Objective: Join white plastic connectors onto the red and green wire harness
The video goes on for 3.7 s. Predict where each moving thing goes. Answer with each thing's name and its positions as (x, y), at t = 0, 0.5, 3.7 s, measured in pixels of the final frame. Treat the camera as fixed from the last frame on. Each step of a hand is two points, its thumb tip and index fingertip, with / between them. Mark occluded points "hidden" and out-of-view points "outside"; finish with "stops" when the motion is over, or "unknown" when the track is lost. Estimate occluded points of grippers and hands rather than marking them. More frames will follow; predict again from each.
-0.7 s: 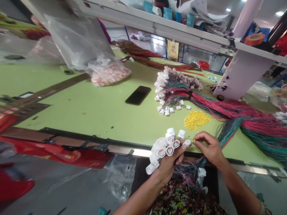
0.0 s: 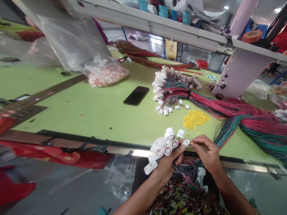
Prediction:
wire harness bunch with white connectors: (163, 149) (163, 158) (168, 154)
small yellow insert: (191, 142) (191, 150) hidden
left hand: (186, 145)/(184, 142) (189, 152)/(186, 146) (191, 149)/(193, 148)
right hand: (193, 143)/(191, 143) (194, 150)/(190, 150) (203, 134)/(198, 134)

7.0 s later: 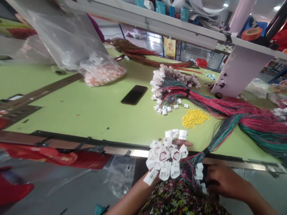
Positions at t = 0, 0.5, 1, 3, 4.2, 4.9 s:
wire harness bunch with white connectors: (166, 158) (170, 163) (162, 160) hidden (160, 152) (162, 152)
right hand: (207, 187)/(210, 192) (196, 139)/(196, 138) (196, 138)/(197, 134) (197, 132)/(196, 133) (192, 141)/(189, 142) (191, 142)/(188, 142)

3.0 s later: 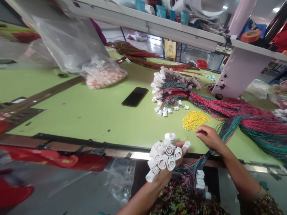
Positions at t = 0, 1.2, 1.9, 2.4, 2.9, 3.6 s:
wire harness bunch with white connectors: hidden (161, 155) (162, 154) (164, 161) (166, 167) (169, 168)
small yellow insert: hidden (189, 141) (188, 142) (192, 148) (192, 150) hidden
right hand: (197, 133)/(196, 134) (192, 143)/(189, 144) (191, 144)/(188, 144) (194, 149)/(191, 148) (193, 151)/(191, 151) (192, 154)/(192, 148)

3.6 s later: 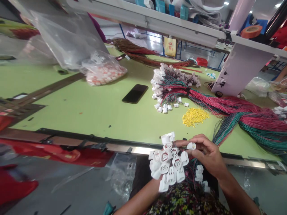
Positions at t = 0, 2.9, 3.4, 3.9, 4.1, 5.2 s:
wire harness bunch with white connectors: (169, 162) hidden (165, 156) (166, 160) (167, 162) (163, 158)
small yellow insert: hidden hidden (193, 134) (191, 145) (191, 145) hidden
right hand: (191, 149)/(191, 144) (195, 132)/(193, 132) (194, 134)/(193, 136) (195, 145)/(190, 146) (195, 146)/(190, 146) (205, 160)/(203, 158)

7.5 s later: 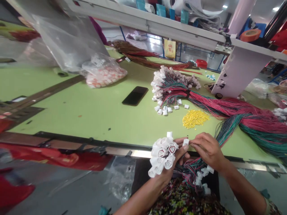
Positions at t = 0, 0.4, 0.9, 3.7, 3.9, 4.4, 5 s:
wire harness bunch with white connectors: (163, 154) (164, 155) (167, 166) (164, 157) (163, 155) stops
small yellow insert: (190, 142) (191, 141) (194, 147) hidden hidden hidden hidden
left hand: (189, 145)/(187, 140) (190, 147)/(187, 140) (191, 151)/(190, 145) (188, 143)/(188, 141) stops
right hand: (194, 144)/(189, 144) (193, 142)/(192, 143) (197, 149)/(194, 149) (199, 134)/(198, 134) (197, 131)/(196, 131) (193, 140)/(192, 140) (192, 142)/(192, 142)

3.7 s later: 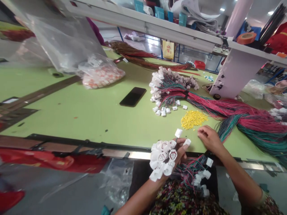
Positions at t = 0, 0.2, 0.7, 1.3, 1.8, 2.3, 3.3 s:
wire harness bunch with white connectors: (163, 158) (162, 155) (162, 154) (161, 154) (163, 161) (164, 169) (167, 172)
small yellow insert: hidden hidden (191, 140) (190, 142) (195, 144) (193, 150) (193, 149)
left hand: (187, 144)/(187, 142) (187, 143)/(186, 142) (187, 142)/(187, 141) (186, 143)/(186, 141) (188, 148)/(188, 144) (190, 152)/(191, 150) (190, 152)/(192, 154)
right hand: (198, 134)/(197, 135) (195, 132)/(195, 131) (192, 141)/(191, 140) (191, 143)/(191, 143) (197, 145)/(194, 145) (196, 151)/(192, 151) (192, 149)/(194, 148)

